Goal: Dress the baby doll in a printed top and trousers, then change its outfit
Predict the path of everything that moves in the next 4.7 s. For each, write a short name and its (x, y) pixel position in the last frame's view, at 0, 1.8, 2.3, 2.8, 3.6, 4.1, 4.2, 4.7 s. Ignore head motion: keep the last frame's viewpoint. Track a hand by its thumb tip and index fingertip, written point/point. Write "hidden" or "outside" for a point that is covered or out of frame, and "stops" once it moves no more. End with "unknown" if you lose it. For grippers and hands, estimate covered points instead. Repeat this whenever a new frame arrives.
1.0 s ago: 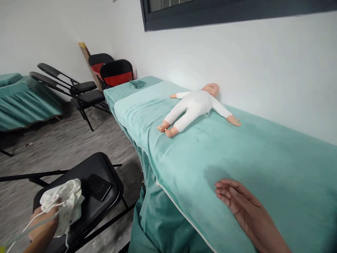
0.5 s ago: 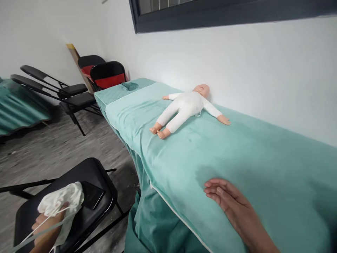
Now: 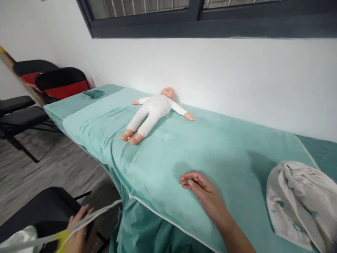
white baby top with teal print: (295, 184) (251, 178) (253, 179) (257, 180) (254, 178) (256, 180) (255, 180) (253, 179)
white baby trousers with teal print: (305, 218) hidden hidden outside outside outside (331, 231) (334, 236)
left hand: (96, 221)/(94, 203) (219, 142)/(226, 144) stops

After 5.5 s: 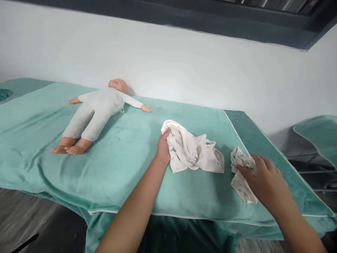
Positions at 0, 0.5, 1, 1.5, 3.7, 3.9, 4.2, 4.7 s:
white baby top with teal print: (191, 150) (189, 149) (179, 152) (176, 125) (170, 138) (169, 138) stops
white baby trousers with teal print: (243, 176) (250, 174) stops
left hand: (171, 127)/(175, 127) (172, 128)/(174, 127) (175, 129)/(172, 125) (135, 111)/(141, 103) unknown
right hand: (238, 164)/(247, 152) (212, 155)/(212, 144) (180, 133)/(179, 130) (214, 109)/(206, 101) (177, 123)/(185, 118) (176, 123)/(184, 120) (172, 128)/(178, 122) (170, 125)/(178, 120)

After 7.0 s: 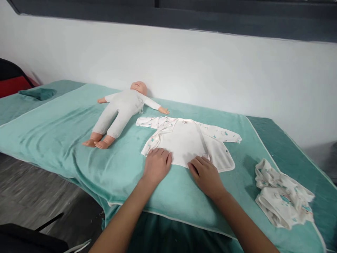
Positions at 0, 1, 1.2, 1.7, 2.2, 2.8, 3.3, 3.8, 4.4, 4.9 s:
left hand: (170, 153)/(167, 158) (158, 152)/(158, 146) (154, 151)/(154, 147) (166, 156)/(167, 155) (176, 160)/(180, 157) (164, 155)/(160, 144) (160, 152)/(162, 141) (165, 154)/(169, 152) (151, 146)/(150, 141) (150, 142)/(147, 143)
right hand: (189, 163)/(191, 169) (175, 133)/(178, 127) (168, 125)/(173, 121) (178, 125)/(178, 121) (181, 124)/(183, 121) (185, 125)/(185, 123) (179, 129)/(182, 122) (178, 123)/(179, 120) (172, 127)/(169, 121) (164, 131)/(164, 125)

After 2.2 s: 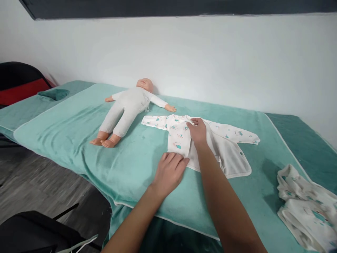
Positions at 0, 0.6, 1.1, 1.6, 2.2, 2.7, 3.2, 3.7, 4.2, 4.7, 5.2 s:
left hand: (183, 162)/(188, 159) (170, 156)/(166, 144) (166, 153)/(168, 141) (171, 155)/(175, 153) (156, 146)/(155, 141) (155, 142)/(152, 142) (147, 143)/(147, 140) (144, 145)/(143, 137) (165, 151)/(167, 152) (163, 150)/(159, 160) (162, 149)/(159, 159)
right hand: (188, 123)/(191, 120) (193, 124)/(193, 122) (186, 129)/(189, 121) (185, 122)/(187, 118) (178, 126)/(176, 120) (170, 131)/(170, 124) (172, 124)/(170, 117) (172, 119)/(170, 113) (171, 144)/(170, 133) (228, 130)/(227, 129) (209, 137)/(212, 128)

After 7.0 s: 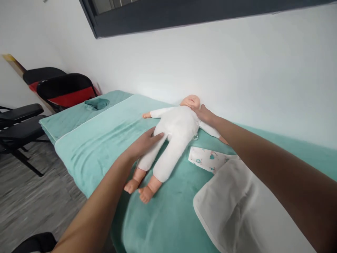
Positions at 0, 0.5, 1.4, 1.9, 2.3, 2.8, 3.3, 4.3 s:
baby doll: (178, 126) (233, 157) outside outside outside outside hidden hidden
white baby top with teal print: (250, 207) (250, 207) (250, 207) (238, 202) (228, 199) (239, 198) (230, 197) (296, 225)
left hand: (163, 133)/(165, 130) (222, 161)/(221, 159) (307, 249)/(290, 226) (253, 193)/(245, 181) (225, 173)/(228, 173) (231, 170)/(233, 178) (226, 167)/(221, 169) outside
right hand: (191, 105)/(198, 106) (239, 109)/(239, 109) (254, 173)/(249, 160) (261, 178)/(257, 168) (259, 187)/(263, 181) (244, 176)/(260, 178) outside outside

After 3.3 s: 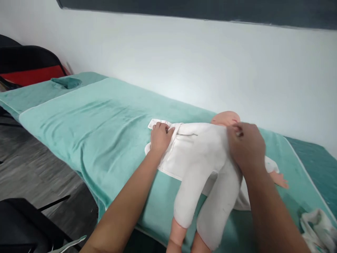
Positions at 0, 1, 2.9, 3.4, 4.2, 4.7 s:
baby doll: (213, 155) (213, 155) (192, 143) (194, 147) (198, 153) (198, 153)
white baby top with teal print: (182, 155) (207, 158) hidden (210, 155) (202, 141) (197, 144)
left hand: (171, 127)/(169, 129) (213, 127)/(210, 130) (232, 140)/(234, 139) (239, 144)/(239, 139) (195, 136)/(199, 132) (174, 170)/(175, 154)
right hand: (229, 127)/(227, 126) (226, 144)/(224, 138) unknown

